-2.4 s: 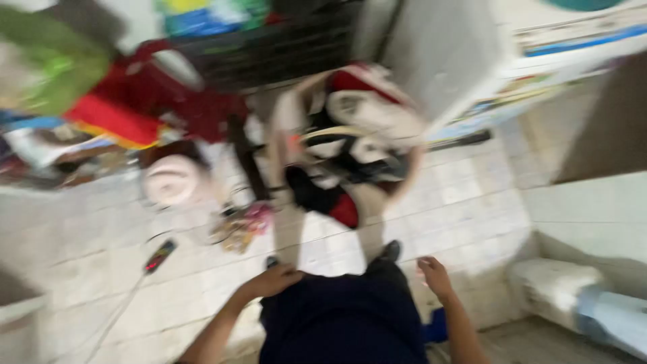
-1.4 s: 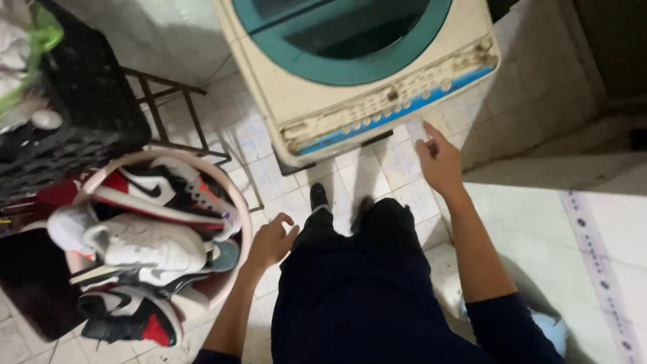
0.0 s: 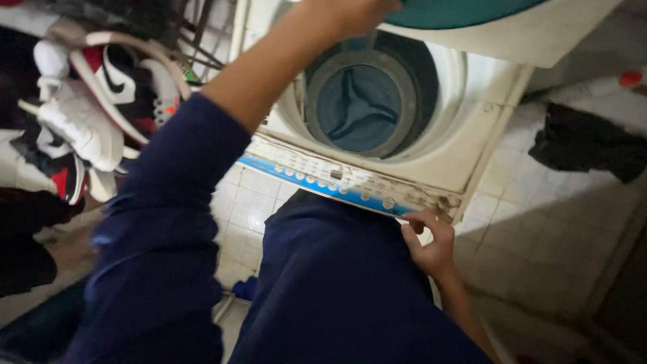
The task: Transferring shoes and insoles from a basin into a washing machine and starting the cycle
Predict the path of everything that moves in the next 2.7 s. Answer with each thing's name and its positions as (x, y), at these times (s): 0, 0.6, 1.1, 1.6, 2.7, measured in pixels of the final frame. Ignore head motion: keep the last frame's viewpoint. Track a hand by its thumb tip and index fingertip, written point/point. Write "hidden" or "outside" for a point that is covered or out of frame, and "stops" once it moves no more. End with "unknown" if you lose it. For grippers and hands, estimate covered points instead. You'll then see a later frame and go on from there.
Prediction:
red, black and white sneaker: (56, 167) (56, 167) (56, 167) (66, 157) (39, 195)
red, black and white sneaker: (113, 89) (113, 89) (113, 89) (137, 95) (211, 58)
right hand: (404, 224)/(402, 219) (357, 183)/(356, 180) (171, 102)/(171, 96) (132, 79)/(147, 79) (245, 80)/(256, 59)

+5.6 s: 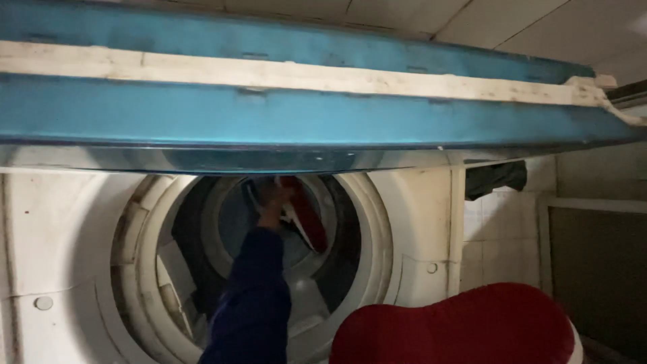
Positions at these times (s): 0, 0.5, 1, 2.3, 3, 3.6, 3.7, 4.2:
red, black and white sneaker: (301, 212) (291, 204) (287, 195) (277, 203) stops
red, black and white sneaker: hidden hidden (427, 328) (275, 241) (272, 263) (281, 249) stops
left hand: (294, 206)/(288, 210) (280, 183)/(259, 183) (278, 181)/(264, 182) (305, 265)/(286, 218) (297, 240)/(296, 241) (325, 330)/(308, 287) outside outside

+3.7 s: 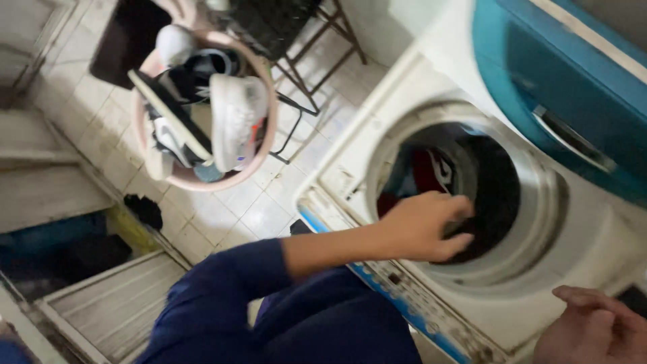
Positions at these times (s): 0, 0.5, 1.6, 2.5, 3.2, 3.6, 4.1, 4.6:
all-white sneaker: (157, 159) (157, 159) (135, 146) (189, 139) (416, 192) (401, 183) (398, 165) (418, 157)
all-white sneaker: (233, 119) (233, 119) (222, 121) (394, 233) (513, 310) (498, 311) (498, 306) (498, 300)
left hand: (463, 237)/(463, 216) (161, 144)/(154, 141) (143, 161)/(130, 171) (158, 233)/(149, 171) (408, 179)/(433, 173) (427, 172)/(430, 169) (394, 152)/(389, 136) (421, 176)/(425, 154)
right hand: (603, 309)/(599, 300) (366, 164)/(364, 161) (205, 128)/(241, 127) (397, 291)/(413, 228) (497, 347)/(528, 310) (470, 334)/(499, 330) unknown

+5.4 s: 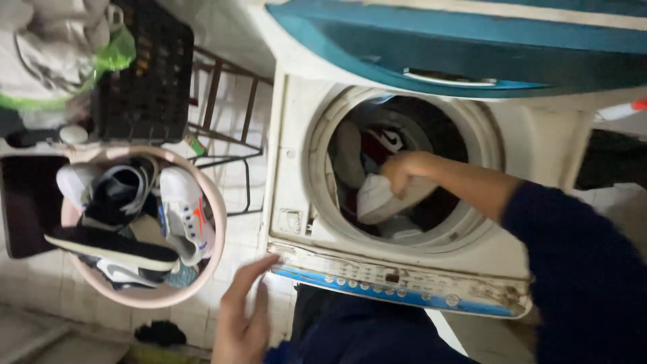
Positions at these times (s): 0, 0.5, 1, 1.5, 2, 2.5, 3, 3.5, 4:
all-white sneaker: (392, 195) (348, 165) (340, 157) stops
black and white sneaker with grey swoosh: (113, 255) (113, 255) (113, 255) (103, 258) (106, 266) (66, 297) (74, 285) (45, 294) (3, 299)
black and white sneaker with grey swoosh: (119, 192) (119, 192) (119, 192) (119, 192) (119, 192) (119, 192) (122, 200) (83, 237) (235, 190)
right hand: (401, 204)/(396, 186) (348, 167)/(344, 158) (372, 188)/(379, 180) (356, 199)/(364, 181) (222, 254)/(217, 241) (159, 168)/(169, 142) (158, 167)/(154, 145) (107, 203)/(132, 173) (332, 182)/(343, 147)

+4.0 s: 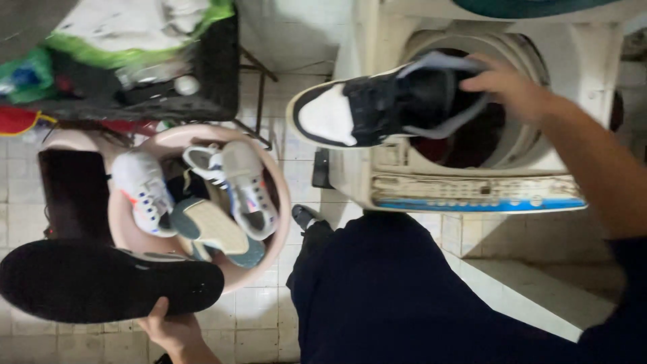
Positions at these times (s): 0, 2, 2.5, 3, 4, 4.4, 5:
black and white sneaker with grey swoosh: (111, 281) hidden hidden (358, 167) (428, 135) hidden hidden
black and white sneaker with grey swoosh: (389, 101) (440, 113) (418, 154) (407, 155) (400, 182) (411, 174) hidden
right hand: (470, 84)/(456, 65) (432, 98)/(444, 93) (433, 133)/(452, 128) (429, 154)/(427, 131) (413, 183)/(417, 188) (426, 168)/(424, 166) (425, 107)/(427, 102)

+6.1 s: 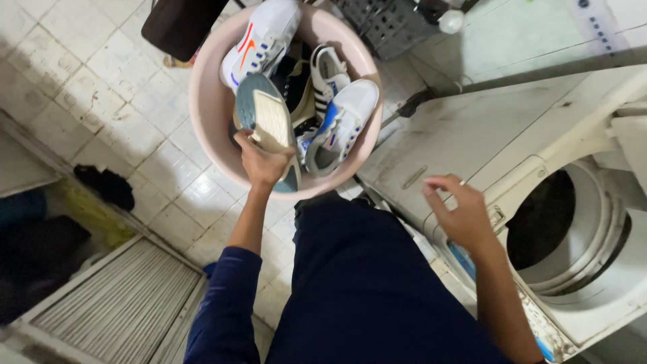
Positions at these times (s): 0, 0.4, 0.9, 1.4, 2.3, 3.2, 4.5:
teal and cream chunky sneaker: (267, 126) (236, 106) (423, 121) (630, 232) (473, 175) hidden hidden
left hand: (290, 151)/(251, 134) (262, 139)/(213, 121) (462, 184)/(394, 147) (643, 328)/(639, 276) (348, 300)/(334, 293) (271, 147)/(264, 138) (251, 122)/(212, 127)
right hand: (422, 193)/(421, 185) (421, 189)/(420, 182) (437, 215)/(494, 192) (601, 282)/outside (452, 192)/(465, 189) (528, 213)/(528, 208) (514, 250)/(519, 245)

